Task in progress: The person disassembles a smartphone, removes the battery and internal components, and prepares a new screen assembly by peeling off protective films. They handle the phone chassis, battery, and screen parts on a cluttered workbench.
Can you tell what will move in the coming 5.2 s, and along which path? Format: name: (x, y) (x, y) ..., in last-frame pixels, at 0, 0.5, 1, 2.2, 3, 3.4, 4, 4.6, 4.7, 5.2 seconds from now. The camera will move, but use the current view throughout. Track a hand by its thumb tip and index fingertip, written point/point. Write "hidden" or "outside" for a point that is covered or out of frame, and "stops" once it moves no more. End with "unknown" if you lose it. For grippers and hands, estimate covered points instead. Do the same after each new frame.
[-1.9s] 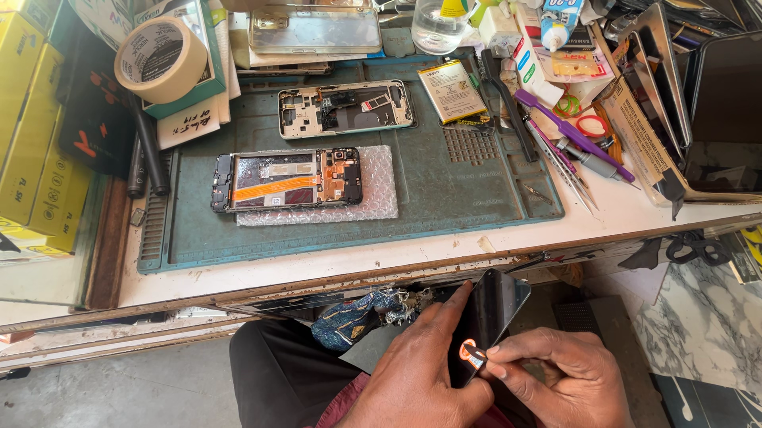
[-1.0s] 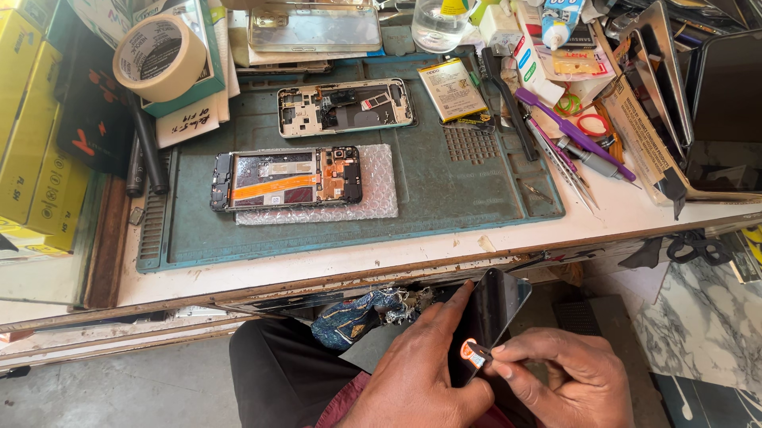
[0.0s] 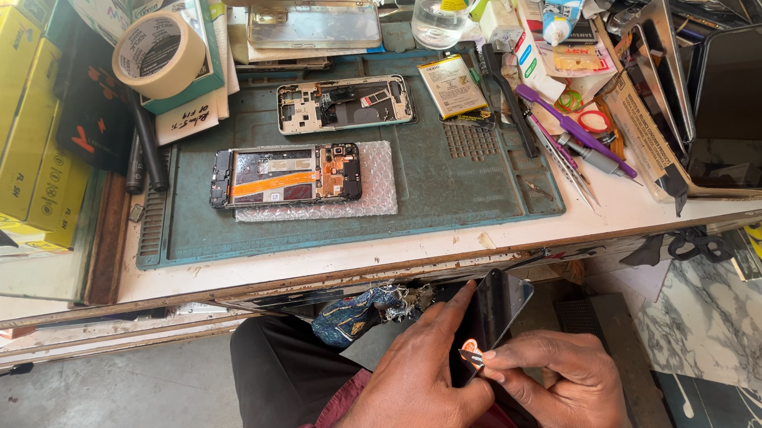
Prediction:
replacement phone screen assembly: (489, 325) (491, 324) (489, 325) (479, 338) (470, 343) (462, 345) (469, 347) (469, 349) (467, 356) (474, 360)
small thin metal blade: (473, 357) (469, 362) (481, 349) (488, 345) (491, 330) (503, 338) (465, 342) (472, 351) (474, 354) hidden
left hand: (480, 382)/(461, 283) (483, 386)/(464, 283) (480, 384)/(462, 285) (467, 397)/(505, 311) (459, 396)/(508, 350) (443, 398)/(500, 377) (462, 420)/(465, 399) (464, 409)/(489, 372) (463, 406)/(501, 326) (476, 402)/(495, 321)
right hand: (497, 375)/(494, 358) (495, 373)/(494, 357) (505, 365)/(502, 345) (507, 356)/(507, 335) (513, 348)/(507, 324) (523, 342)/(519, 331) (489, 358)/(481, 339) (505, 359)/(489, 345) (512, 362)/(492, 348) (517, 367)/(494, 350)

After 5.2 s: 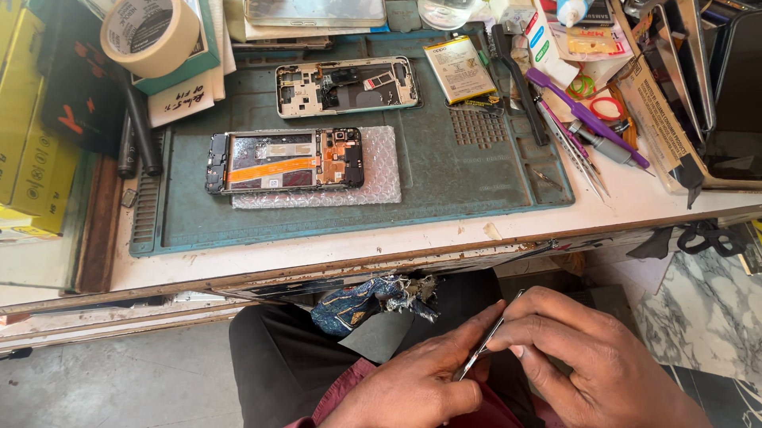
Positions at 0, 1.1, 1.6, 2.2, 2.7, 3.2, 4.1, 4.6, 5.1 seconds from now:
replacement phone screen assembly: (479, 351) (477, 364) (474, 365) (475, 364) (480, 357) stops
left hand: (480, 393)/(502, 312) (476, 397)/(501, 328) (472, 397)/(493, 324) (473, 397)/(496, 324) (471, 396)/(497, 314) (477, 394)/(500, 306) stops
right hand: (522, 359)/(499, 341) (522, 366)/(493, 343) (507, 369)/(494, 350) (501, 367)/(493, 348) (505, 372)/(495, 350) (503, 366)/(496, 354) (498, 366)/(496, 351) (495, 369)/(490, 354) (495, 374)/(487, 358)

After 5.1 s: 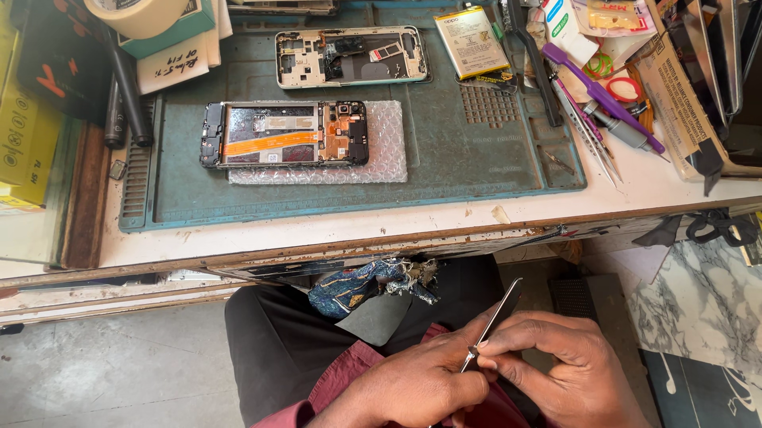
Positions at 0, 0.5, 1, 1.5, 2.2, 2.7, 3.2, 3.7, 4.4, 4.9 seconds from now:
replacement phone screen assembly: (477, 347) (480, 346) (487, 343) (491, 341) (493, 341) (492, 344) (493, 338) (515, 330) (487, 343) (497, 320)
small thin metal blade: (474, 351) (470, 358) (501, 351) (498, 358) (493, 366) (502, 358) (554, 379) (569, 376) (592, 372) hidden
left hand: (477, 388)/(501, 297) (478, 393)/(501, 297) (480, 388)/(490, 293) (486, 389)/(489, 296) (487, 388)/(489, 296) (489, 389)/(501, 292) (485, 385)/(485, 288) (529, 389)/(476, 260) (486, 399)/(507, 286) (485, 375)/(462, 254)
right hand: (495, 365)/(488, 348) (491, 370)/(486, 356) (523, 356)/(510, 343) (515, 361)/(519, 343) (514, 365)/(521, 339) (523, 358)/(516, 343) (534, 346)/(530, 352) (510, 398)/(523, 380) (526, 366)/(552, 365) (494, 389)/(507, 369)

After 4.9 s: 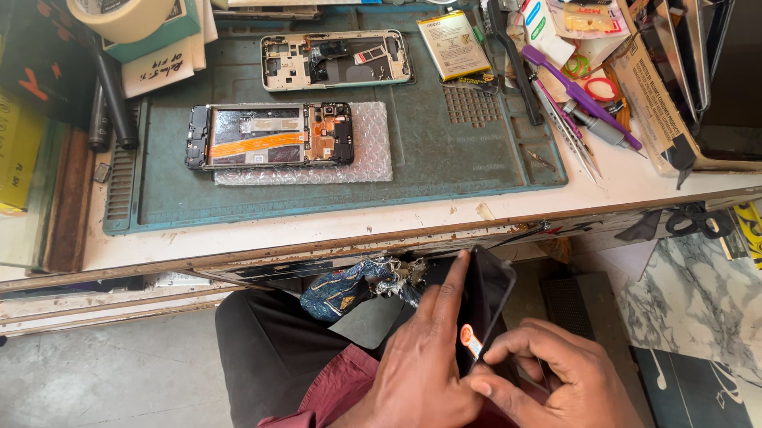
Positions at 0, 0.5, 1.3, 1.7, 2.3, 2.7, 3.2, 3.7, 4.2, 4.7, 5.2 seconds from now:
replacement phone screen assembly: (483, 314) (510, 305) (465, 318) (469, 332) (481, 337) (480, 335) (476, 338) (480, 337) (473, 337) (469, 330) (433, 321)
small thin metal blade: hidden hidden hidden hidden (477, 350) (468, 357) (474, 345) (486, 324) (502, 313) (561, 278) (517, 257)
left hand: (473, 368)/(449, 251) (488, 362)/(459, 238) (470, 370)/(489, 265) (463, 372)/(500, 351) (474, 378)/(513, 329) (473, 386)/(502, 304) (475, 386)/(505, 308) (477, 386)/(511, 320) (456, 379)/(506, 359) (454, 347)/(497, 370) (393, 321)/(474, 332)
right hand: (484, 383)/(497, 363) (496, 370)/(508, 363) (549, 325)/(563, 319) (557, 328)/(551, 316) (505, 358)/(503, 343) (483, 366)/(487, 350) (484, 355)/(486, 337) (500, 337)/(503, 320) (525, 331)/(523, 316) (576, 289)/(573, 273) (534, 269)/(528, 249)

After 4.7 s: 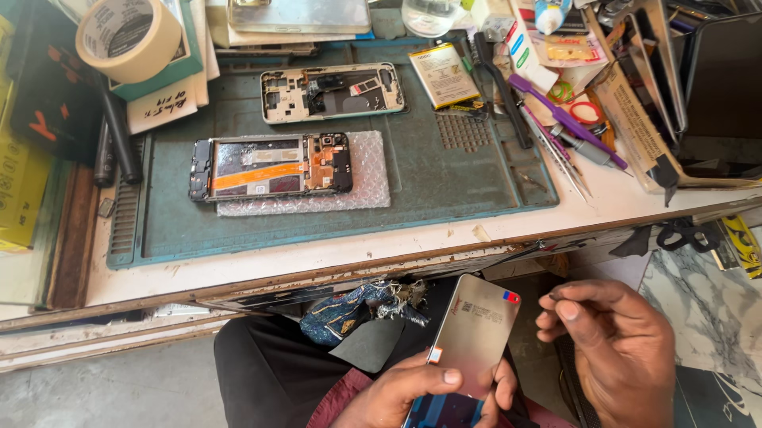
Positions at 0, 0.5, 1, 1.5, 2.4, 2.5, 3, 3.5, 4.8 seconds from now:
replacement phone screen assembly: (467, 354) (431, 346) (399, 340) (409, 341) (441, 357) (441, 356) (437, 362) (442, 364) (398, 322)
small thin metal blade: (555, 297) (511, 277) (497, 220) (455, 169) (466, 168) stops
left hand: (453, 373)/(496, 393) (392, 348)/(472, 355) (350, 340)/(428, 302) (382, 355)/(432, 293) (436, 384)/(482, 353) (435, 383)/(481, 354) (441, 390)/(483, 370) (445, 390)/(485, 378) (410, 374)/(466, 313)
right hand: (569, 308)/(566, 293) (528, 290)/(521, 270) (515, 235)/(511, 211) (473, 173)/(471, 151) (473, 319)/(459, 302) (473, 316)/(459, 303) (486, 327)/(487, 304) (489, 337)/(483, 314) (496, 326)/(491, 304)

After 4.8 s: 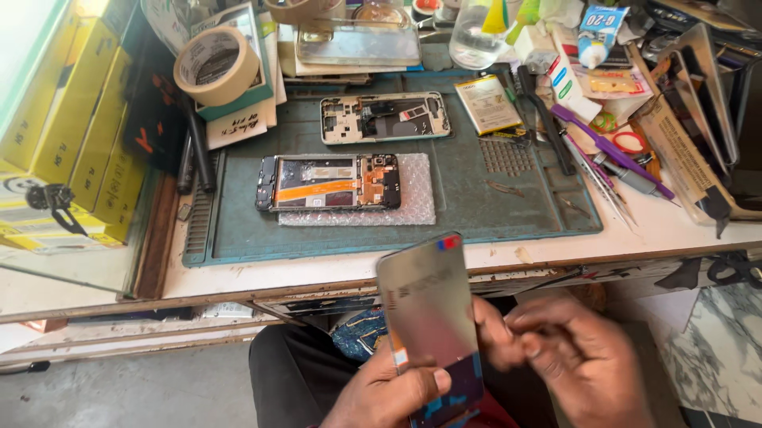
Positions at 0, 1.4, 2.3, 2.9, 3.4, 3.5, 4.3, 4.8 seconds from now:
replacement phone screen assembly: (430, 334) (398, 343) (394, 347) (400, 339) (413, 343) stops
left hand: (442, 385)/(495, 328) (352, 378)/(409, 254) (367, 381)/(418, 269) (376, 329)/(403, 255) (404, 336)/(422, 266) stops
right hand: (524, 345)/(519, 324) (465, 408)/(469, 392) (462, 386)/(457, 366) (470, 375)/(472, 346) (470, 371)/(470, 345) (470, 369)/(469, 347) stops

